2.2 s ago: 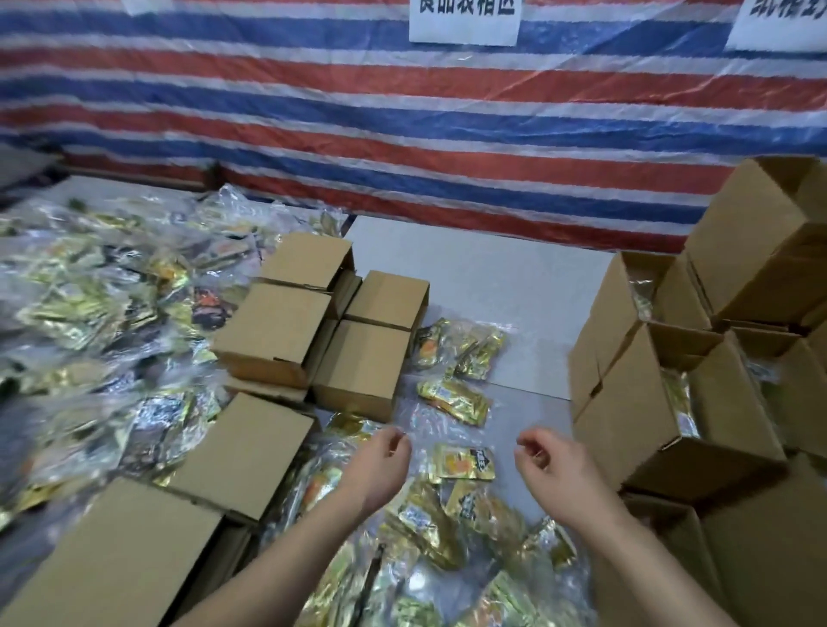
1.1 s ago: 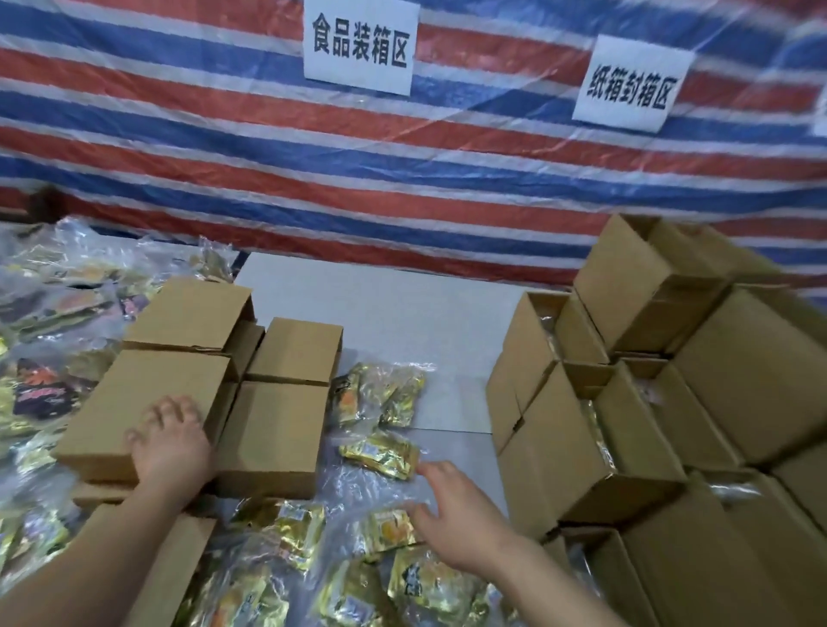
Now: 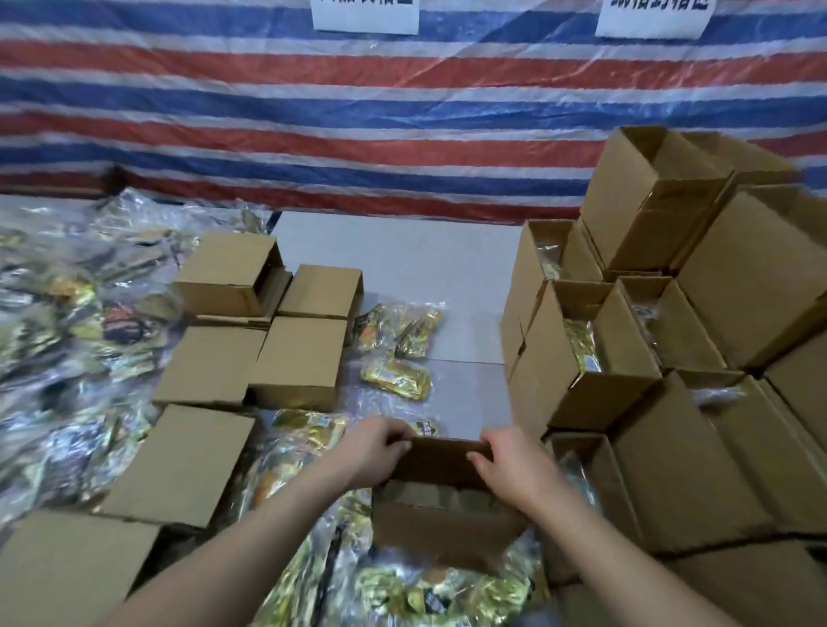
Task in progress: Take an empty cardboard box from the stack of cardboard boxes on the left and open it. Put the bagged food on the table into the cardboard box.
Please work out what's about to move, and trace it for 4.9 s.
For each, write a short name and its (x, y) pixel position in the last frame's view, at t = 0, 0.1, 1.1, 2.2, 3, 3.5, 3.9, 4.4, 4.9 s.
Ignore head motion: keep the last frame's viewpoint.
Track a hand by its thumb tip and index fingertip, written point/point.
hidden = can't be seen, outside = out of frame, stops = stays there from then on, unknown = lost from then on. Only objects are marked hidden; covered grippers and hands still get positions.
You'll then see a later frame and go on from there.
small brown cardboard box: (446, 502) (439, 525) (436, 555) (436, 555) (436, 555) (432, 557) (435, 557) (430, 555) (432, 533)
clear bag of gold food packets: (420, 427) (420, 427) (421, 434) (468, 299) (456, 473) (394, 545) (398, 555) (405, 561) (429, 558)
left hand: (409, 438)/(413, 442) (405, 466)/(407, 473) (403, 454)/(405, 421) (485, 302)/(490, 280) (389, 470)/(383, 444) (379, 493)/(384, 511) (379, 489)/(386, 503) (380, 491)/(382, 516) (406, 441)/(406, 444)
right hand: (468, 449)/(483, 456) (462, 479)/(478, 487) (453, 459)/(464, 458) (493, 268)/(439, 277) (424, 488)/(435, 472) (371, 575)/(397, 548) (402, 562)/(413, 577) (414, 553)/(436, 561) (464, 479)/(464, 474)

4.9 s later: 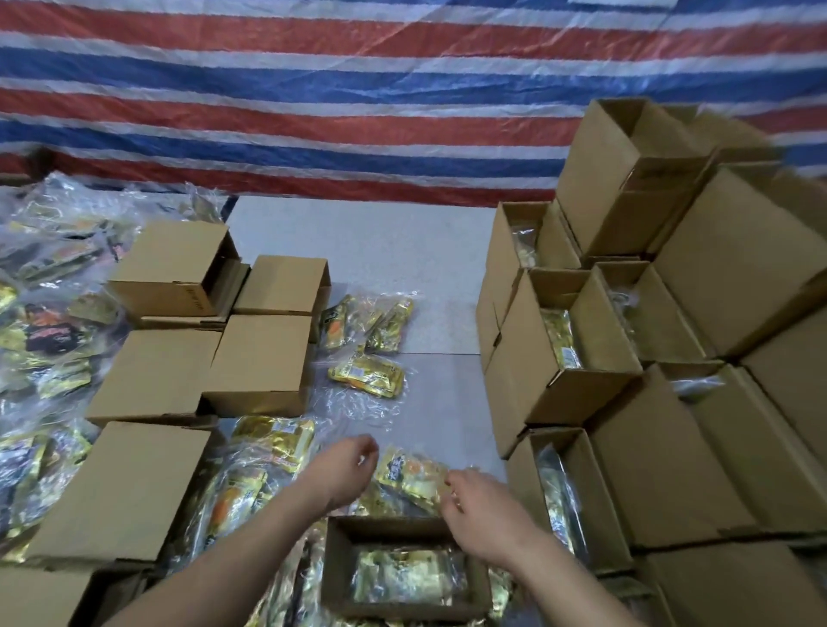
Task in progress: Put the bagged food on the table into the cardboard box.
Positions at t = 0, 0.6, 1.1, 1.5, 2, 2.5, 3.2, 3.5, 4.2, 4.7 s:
small brown cardboard box: (406, 566) (406, 566) (406, 566) (406, 566) (406, 566) (401, 593) (405, 567) stops
clear bag of gold food packets: (413, 476) (430, 487) (420, 409) (457, 340) (512, 373) (368, 562) (373, 561) (367, 563) (382, 564) (399, 562)
left hand: (378, 448)/(378, 449) (404, 503)/(419, 456) (412, 429)/(407, 410) (468, 334)/(469, 338) (411, 354)/(409, 339) (346, 523)/(361, 522) (341, 506)/(360, 513) (338, 507)/(354, 510) (340, 508)/(356, 517) (357, 527)/(354, 502)
right hand: (439, 488)/(440, 481) (471, 482)/(470, 474) (460, 438)/(462, 436) (463, 313)/(413, 322) (484, 371)/(456, 354) (384, 607)/(373, 553) (393, 585)/(382, 541) (369, 586)/(375, 542) (403, 557)/(417, 579) (409, 509)/(404, 477)

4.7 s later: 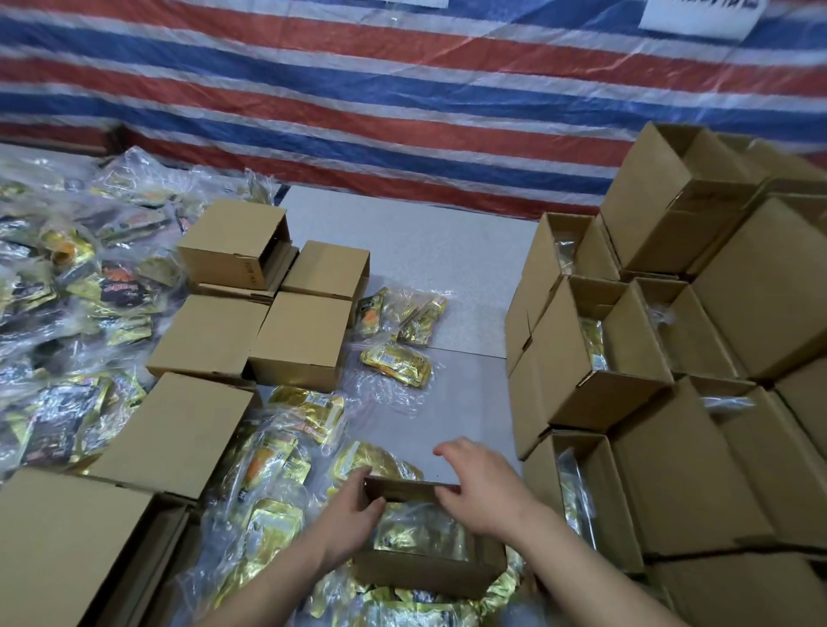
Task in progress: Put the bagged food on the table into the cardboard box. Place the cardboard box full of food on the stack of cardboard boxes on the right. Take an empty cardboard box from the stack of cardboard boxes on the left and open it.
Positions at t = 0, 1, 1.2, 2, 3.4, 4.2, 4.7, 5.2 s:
small brown cardboard box: (429, 537) (695, 484) (745, 429) (773, 271) hidden hidden (729, 280) (729, 280)
small brown cardboard box: (71, 553) (71, 553) (71, 553) (71, 553) (71, 553) outside (313, 440) (431, 552)
left hand: (383, 495)/(381, 472) (645, 531)/(711, 458) (708, 442)/(780, 395) (726, 250)/(757, 204) (409, 336)/(410, 325) (109, 551)/(83, 472) (337, 364)/(356, 346) (397, 491)/(390, 495)
right hand: (435, 483)/(431, 455) (746, 457)/(728, 434) outside/(818, 367) outside (449, 363)/(445, 359) (262, 461)/(260, 450) (365, 365)/(343, 335) (479, 496)/(476, 499)

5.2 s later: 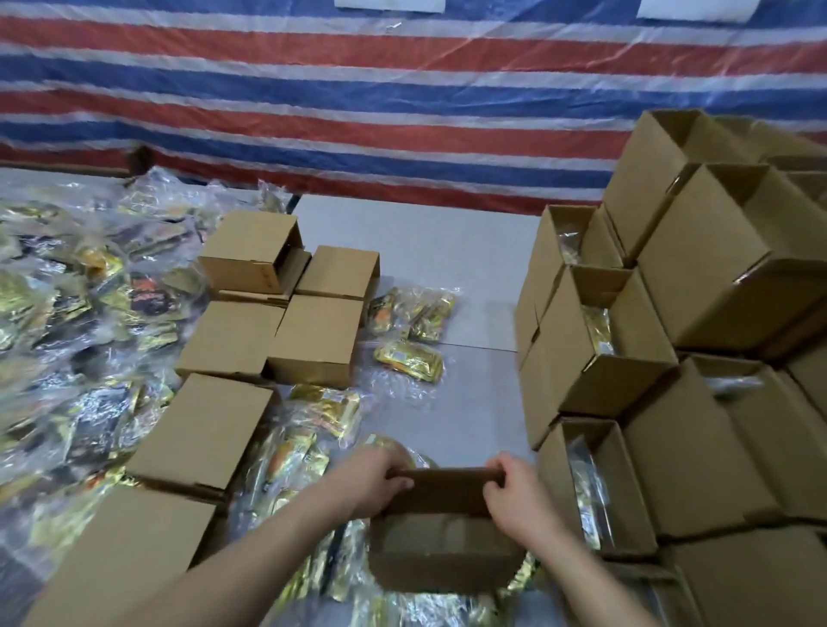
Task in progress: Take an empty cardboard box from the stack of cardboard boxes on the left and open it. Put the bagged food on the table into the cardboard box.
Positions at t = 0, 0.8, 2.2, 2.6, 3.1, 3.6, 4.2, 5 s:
small brown cardboard box: (442, 530) (440, 512) (442, 461) (442, 461) (441, 459) (431, 432) (430, 433) (434, 442)
clear bag of gold food packets: (398, 452) (398, 452) (497, 310) (533, 358) (421, 415) (406, 450) stops
left hand: (410, 478)/(404, 482) (390, 435)/(394, 414) (496, 306)/(485, 305) (416, 404)/(394, 384) (401, 427)/(410, 425) (390, 416)/(401, 418) stops
right hand: (490, 482)/(487, 484) (483, 487)/(479, 465) (494, 287)/(449, 297) (537, 315)/(491, 332) (417, 436)/(405, 411) (405, 462)/(404, 441) (406, 458)/(415, 479) (421, 452)/(430, 474)

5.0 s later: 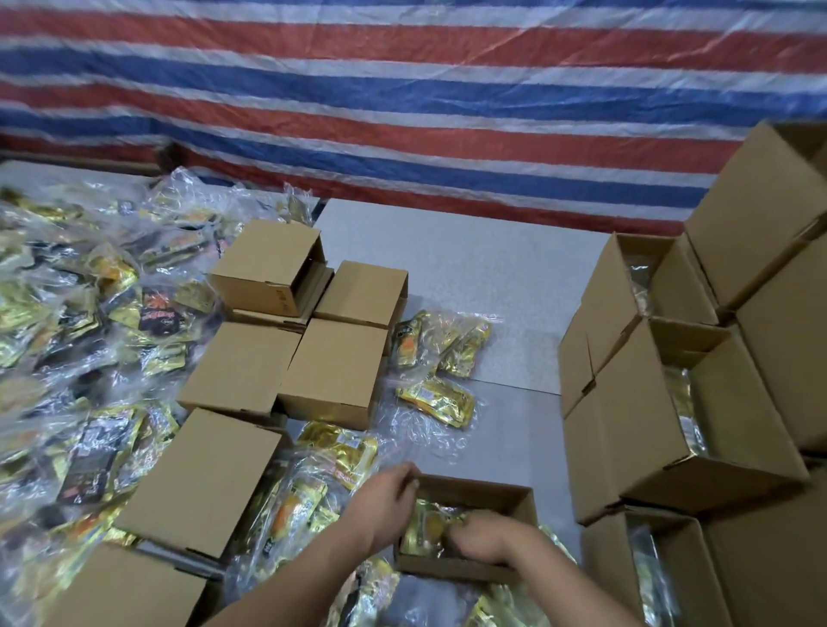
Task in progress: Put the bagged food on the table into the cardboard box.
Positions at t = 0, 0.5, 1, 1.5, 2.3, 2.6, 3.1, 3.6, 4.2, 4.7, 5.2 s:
small brown cardboard box: (465, 527) (462, 503) (462, 503) (462, 503) (467, 526) (469, 550) (461, 539) (465, 536) (460, 537) (470, 514) (513, 485)
clear bag of gold food packets: (433, 527) (460, 518) (460, 518) (460, 518) (460, 518) hidden hidden hidden hidden hidden hidden
clear bag of gold food packets: (437, 401) (437, 401) (445, 402) (515, 341) (527, 443) (432, 531) (429, 542) (434, 534) (453, 534) stops
left hand: (415, 478)/(423, 479) (425, 417)/(446, 395) (454, 429)/(465, 383) (534, 338)/(513, 326) (423, 481)/(411, 455) (413, 488)/(415, 488) (417, 481)/(420, 491) (416, 479)/(421, 486) (418, 476)/(422, 486) (408, 453)/(377, 440) (483, 472)/(482, 444)
right hand: (448, 531)/(457, 557) (506, 426)/(502, 417) (509, 441)/(510, 434) (544, 334)/(529, 323) (504, 464)/(512, 373) (461, 544)/(435, 486) (439, 554)/(438, 517) (454, 538)/(470, 546) (459, 478)/(466, 476) (499, 485)/(504, 494) (558, 475)/(555, 487)

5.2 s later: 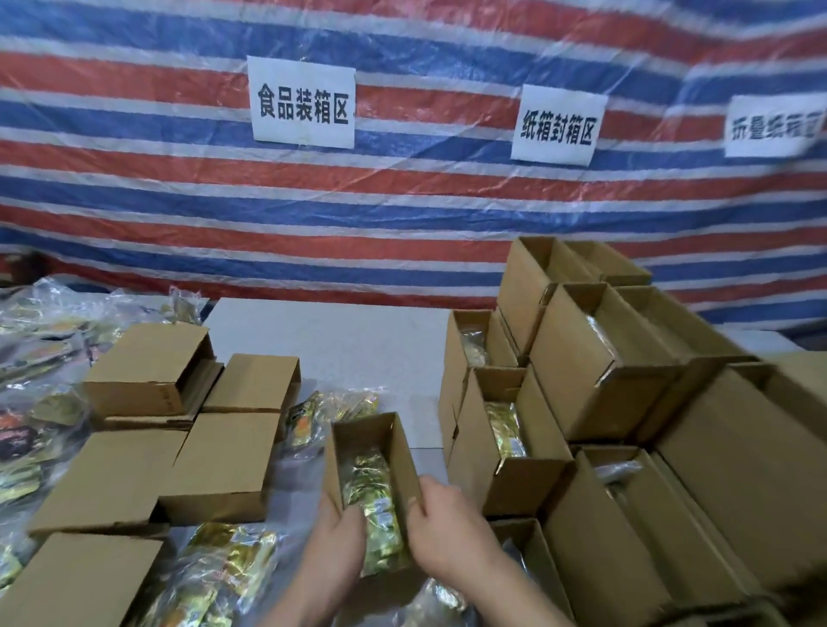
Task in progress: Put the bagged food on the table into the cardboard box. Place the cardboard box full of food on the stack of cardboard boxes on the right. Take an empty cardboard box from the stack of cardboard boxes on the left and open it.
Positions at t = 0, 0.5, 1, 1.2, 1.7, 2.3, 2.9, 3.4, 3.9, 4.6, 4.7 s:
small brown cardboard box: (375, 507) (527, 403) (713, 424) (739, 447) (762, 472) (733, 469) (708, 464) (690, 416) hidden hidden hidden
left hand: (352, 504)/(354, 485) (469, 391)/(470, 386) (655, 387)/(610, 371) (672, 410)/(614, 386) (718, 443)/(653, 425) (705, 458)/(636, 439) (678, 416)/(608, 413) (411, 365)/(412, 350) (216, 457)/(234, 458) (180, 368)/(160, 358) (189, 369)/(163, 354)
right hand: (407, 491)/(410, 503) (568, 398)/(591, 430) (753, 396)/(756, 420) (787, 424)/outside (803, 448)/(809, 434) (772, 454)/(768, 435) (754, 440)/(756, 415) (511, 350)/(504, 325) (328, 411)/(316, 396) (271, 336)/(295, 307) (275, 326)/(297, 301)

